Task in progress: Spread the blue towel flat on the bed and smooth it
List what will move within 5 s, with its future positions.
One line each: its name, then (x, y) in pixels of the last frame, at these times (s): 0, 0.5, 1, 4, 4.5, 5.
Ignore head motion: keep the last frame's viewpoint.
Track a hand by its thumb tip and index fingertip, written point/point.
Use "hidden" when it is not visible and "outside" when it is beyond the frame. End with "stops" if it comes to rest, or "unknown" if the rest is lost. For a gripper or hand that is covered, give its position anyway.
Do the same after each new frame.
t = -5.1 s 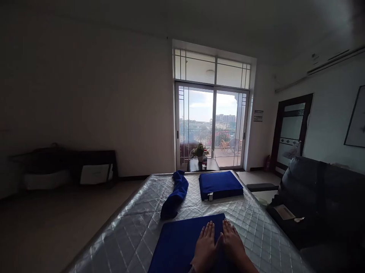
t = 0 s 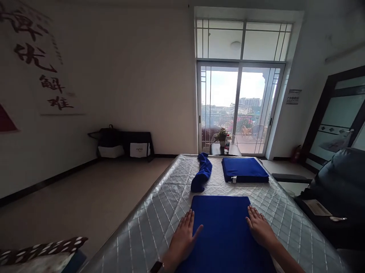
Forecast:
left hand: (201, 227)/(194, 212) (203, 226)/(194, 211) (244, 208)/(239, 199) (208, 203)/(199, 196) (248, 207)/(244, 198) (206, 203)/(200, 195)
right hand: (247, 218)/(246, 208) (244, 207)/(244, 197) stops

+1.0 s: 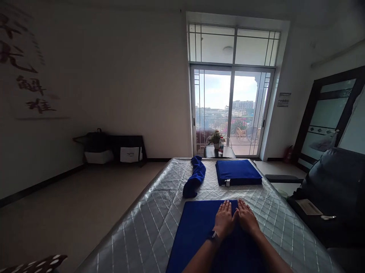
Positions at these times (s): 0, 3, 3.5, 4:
left hand: (237, 213)/(232, 203) (200, 210)/(191, 202) (241, 212)/(237, 202) (198, 210)/(192, 201)

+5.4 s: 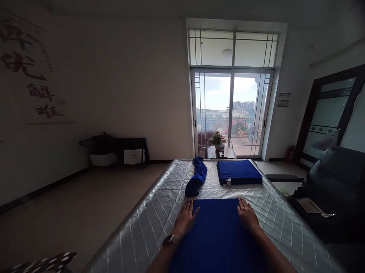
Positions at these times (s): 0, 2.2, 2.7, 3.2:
left hand: (198, 208)/(192, 200) (249, 231)/(246, 215) (194, 229)/(192, 216) (225, 241)/(223, 220)
right hand: (239, 208)/(239, 199) (244, 230)/(240, 216) (242, 226)/(241, 214) (248, 254)/(244, 236)

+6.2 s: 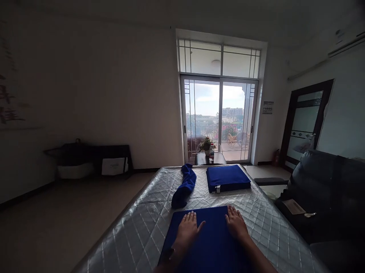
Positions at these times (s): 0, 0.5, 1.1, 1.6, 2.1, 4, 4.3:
left hand: (204, 222)/(198, 214) (218, 221)/(216, 210) (181, 221)/(174, 214) (181, 220)/(173, 214) (195, 221)/(189, 212) (182, 240)/(186, 228) (184, 246)/(181, 229)
right hand: (227, 217)/(228, 207) (228, 217)/(228, 207) (227, 217)/(228, 207) (226, 217)/(228, 208) (226, 217)/(226, 208) (229, 229)/(228, 217) (231, 246)/(229, 231)

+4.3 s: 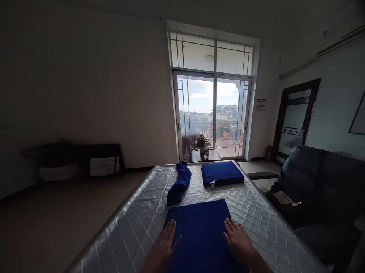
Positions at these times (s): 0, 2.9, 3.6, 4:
folded blue towel: (198, 233) (223, 186) (221, 169) (221, 170)
left hand: (180, 238)/(176, 223) (196, 161)/(194, 164) (208, 180)/(211, 180) (209, 180)/(210, 181)
right hand: (225, 235)/(223, 222) (246, 155)/(244, 157) (241, 174)/(237, 173) (242, 176)/(240, 176)

